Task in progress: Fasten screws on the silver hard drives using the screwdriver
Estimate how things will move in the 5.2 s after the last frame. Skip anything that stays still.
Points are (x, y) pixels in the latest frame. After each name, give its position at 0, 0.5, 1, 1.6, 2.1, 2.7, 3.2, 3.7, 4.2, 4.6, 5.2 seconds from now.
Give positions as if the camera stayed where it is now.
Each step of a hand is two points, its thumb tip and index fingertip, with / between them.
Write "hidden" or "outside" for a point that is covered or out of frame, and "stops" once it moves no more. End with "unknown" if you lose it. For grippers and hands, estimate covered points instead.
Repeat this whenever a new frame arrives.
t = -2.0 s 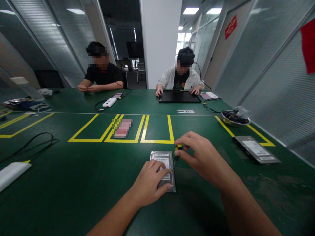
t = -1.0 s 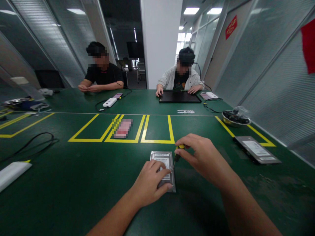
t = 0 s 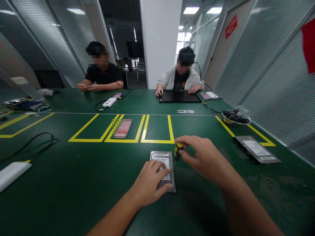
black and yellow screwdriver: (177, 155) (177, 155) (176, 154) (177, 154) (177, 156) (178, 158) (176, 157) (176, 157) (176, 156) (176, 156) (193, 149)
right hand: (180, 150)/(174, 143) (180, 150)/(174, 143) (177, 150)/(174, 143) (177, 149)/(176, 144) (179, 151)/(175, 146) (174, 146)/(185, 149) (172, 147)/(183, 152) (171, 149)/(182, 153) (171, 147)/(182, 152) (174, 148)/(178, 150) (191, 144)/(191, 147)

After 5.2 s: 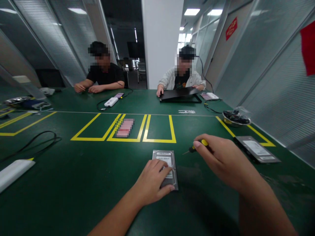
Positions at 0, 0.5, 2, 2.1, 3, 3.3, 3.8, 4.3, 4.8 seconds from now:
black and yellow screwdriver: (195, 147) (216, 160) (218, 171) stops
left hand: (174, 188)/(174, 170) (170, 196)/(174, 165) unknown
right hand: (194, 143)/(194, 146) (216, 167)/(215, 155) unknown

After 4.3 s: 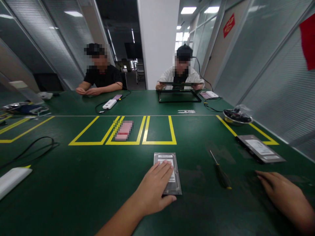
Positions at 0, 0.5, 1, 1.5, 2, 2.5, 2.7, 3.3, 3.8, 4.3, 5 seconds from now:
small screw: hidden hidden hidden hidden hidden hidden hidden hidden (177, 172) (175, 183) (176, 183)
left hand: (174, 201)/(176, 168) (173, 200)/(176, 168) (174, 201)/(176, 168) (174, 200)/(176, 168) (173, 201)/(176, 168) (174, 200)/(176, 168) (174, 200)/(177, 168) (173, 197)/(177, 167) (177, 197)/(177, 168) (173, 189)/(177, 189) (172, 187)/(175, 186)
right hand: (261, 177)/(256, 174) (259, 176)/(257, 175) (259, 175)/(256, 174) (258, 172)/(259, 175) (250, 179)/(246, 174) (237, 167)/(238, 170) (213, 163)/(214, 168) (176, 169)/(177, 176) (179, 172)/(179, 179) (174, 183)/(177, 189) (175, 182)/(178, 188)

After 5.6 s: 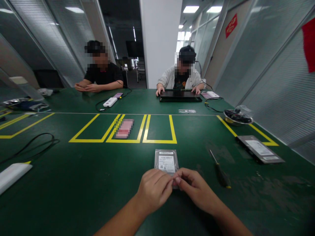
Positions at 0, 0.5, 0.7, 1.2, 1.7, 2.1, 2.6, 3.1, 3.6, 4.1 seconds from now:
small screw: (174, 178) (171, 174) (170, 173) (170, 172) (169, 171) (169, 171) (164, 169) (156, 174) (155, 183) (156, 187)
left hand: (170, 182)/(173, 182) (169, 176)/(172, 176) (167, 173)/(170, 175) (168, 172)/(170, 174) (168, 173)/(171, 172) (166, 173)/(170, 173) (160, 169)/(163, 172) (155, 175)/(155, 176) (154, 182)/(156, 185) (154, 188)/(156, 190)
right hand: (175, 178)/(175, 184) (176, 179)/(170, 175) (175, 179)/(169, 173) (177, 180)/(170, 173) (178, 180)/(171, 173) (177, 182)/(170, 173) (182, 166)/(180, 168) (182, 169)/(179, 171) (169, 192)/(164, 182) (170, 191)/(164, 184)

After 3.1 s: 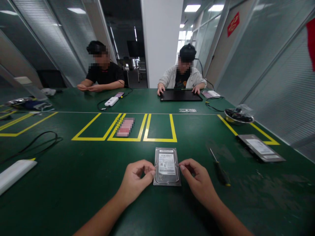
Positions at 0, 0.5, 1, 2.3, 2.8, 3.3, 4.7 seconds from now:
black and yellow screwdriver: (220, 170) (220, 170) (220, 170) (220, 170) (220, 169) (224, 159) (162, 168)
small screw: (156, 170) (155, 179) (156, 183) stops
left hand: (155, 171)/(155, 173) (154, 179)/(156, 182) (154, 184)/(156, 186) (153, 184)/(157, 185) (153, 184)/(156, 186) stops
right hand: (181, 166)/(179, 169) (169, 188)/(164, 179) (170, 188)/(164, 181) (189, 171)/(186, 166) (219, 171)/(223, 167) (223, 162)/(225, 155) (166, 166)/(165, 154)

